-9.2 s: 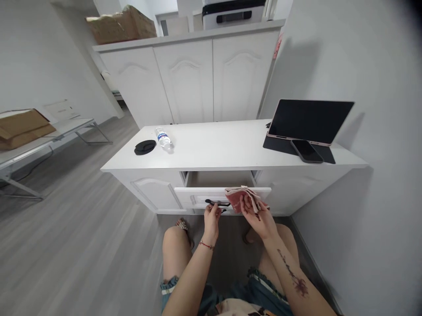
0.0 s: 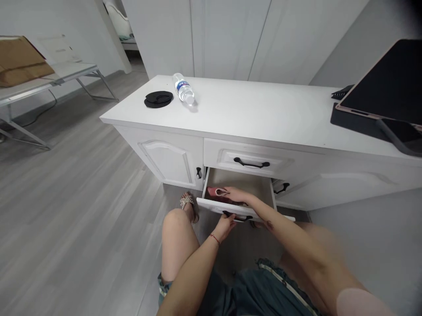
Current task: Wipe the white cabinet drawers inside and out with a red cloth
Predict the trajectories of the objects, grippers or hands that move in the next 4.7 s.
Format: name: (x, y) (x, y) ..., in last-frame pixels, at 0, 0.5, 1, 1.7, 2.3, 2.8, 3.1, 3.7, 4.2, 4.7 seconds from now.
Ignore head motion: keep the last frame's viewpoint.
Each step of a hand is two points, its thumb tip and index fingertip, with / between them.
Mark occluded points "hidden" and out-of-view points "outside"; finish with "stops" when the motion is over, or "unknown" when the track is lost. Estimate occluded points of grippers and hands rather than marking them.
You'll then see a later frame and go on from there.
red and white cloth: (218, 193) (215, 195) (248, 201) (265, 202) (251, 198) (222, 194) (212, 194) (220, 204) (249, 210) (267, 205)
white drawer with black handle: (240, 212) (241, 205) (241, 199) (244, 199) (243, 195) stops
right hand: (223, 196)/(220, 195) (221, 206)/(211, 202) (256, 213)/(243, 208) (268, 214)/(263, 206) (246, 206)/(248, 197) (226, 204)/(220, 194) (214, 202)/(211, 194) (228, 211)/(225, 205) (257, 215)/(252, 206) (282, 210)/(278, 203)

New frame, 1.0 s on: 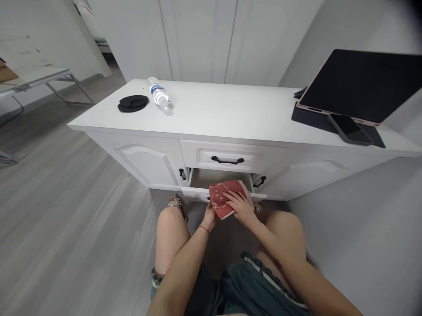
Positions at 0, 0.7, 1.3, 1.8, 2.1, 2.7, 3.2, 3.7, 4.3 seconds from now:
red and white cloth: (228, 197) (244, 197) (232, 195) (204, 193) (195, 194) (204, 204) (232, 206) (247, 199) (243, 201)
left hand: (221, 203)/(220, 200) (217, 198)/(213, 200) (217, 196)/(213, 199) (205, 198)/(209, 196) unknown
right hand: (235, 208)/(224, 205) (247, 207)/(243, 201) (228, 202)/(229, 193) (209, 203)/(203, 193) (198, 202)/(195, 195) (212, 209)/(209, 204) (239, 210)/(235, 201) (259, 202)/(256, 196) (247, 198)/(246, 199)

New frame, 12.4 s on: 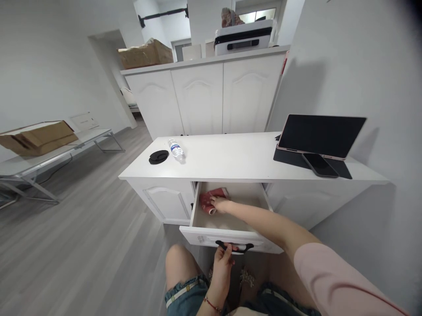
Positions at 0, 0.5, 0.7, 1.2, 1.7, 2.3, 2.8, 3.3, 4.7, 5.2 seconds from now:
red and white cloth: (212, 200) (223, 190) (236, 189) (246, 212) (234, 210) (220, 209) (235, 192) (269, 194) (208, 211) (251, 214)
white drawer with black handle: (236, 239) (237, 239) (237, 239) (237, 239) (236, 239) (236, 238) (237, 239) (235, 222) hidden (233, 211)
left hand: (230, 244)/(231, 247) (230, 245)/(232, 247) (231, 245)/(231, 248) (231, 245)/(231, 248) (231, 245)/(232, 247) (232, 246)/(231, 248) (232, 247)/(231, 248) (232, 230)/(230, 232) unknown
right hand: (217, 210)/(210, 205) (223, 197)/(216, 190) (237, 197)/(230, 189) (252, 224)/(244, 223) unknown

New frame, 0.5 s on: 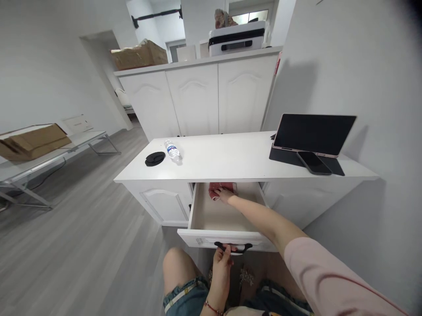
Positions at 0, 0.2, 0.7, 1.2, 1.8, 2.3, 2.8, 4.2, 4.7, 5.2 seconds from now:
red and white cloth: (220, 190) (233, 189) (244, 211) (232, 210) (218, 209) (233, 191) (265, 193) (206, 211) (248, 214) (267, 221)
white drawer with black handle: (235, 239) (235, 239) (235, 239) (234, 239) (234, 238) (235, 239) (233, 222) hidden (231, 211) (232, 212)
left hand: (229, 245)/(230, 248) (229, 245)/(230, 248) (229, 245)/(230, 248) (229, 245)/(230, 247) (230, 247)/(229, 249) (230, 247)/(229, 248) (230, 230)/(228, 232) unknown
right hand: (220, 197)/(213, 191) (234, 197)/(228, 189) (250, 223)/(242, 223) unknown

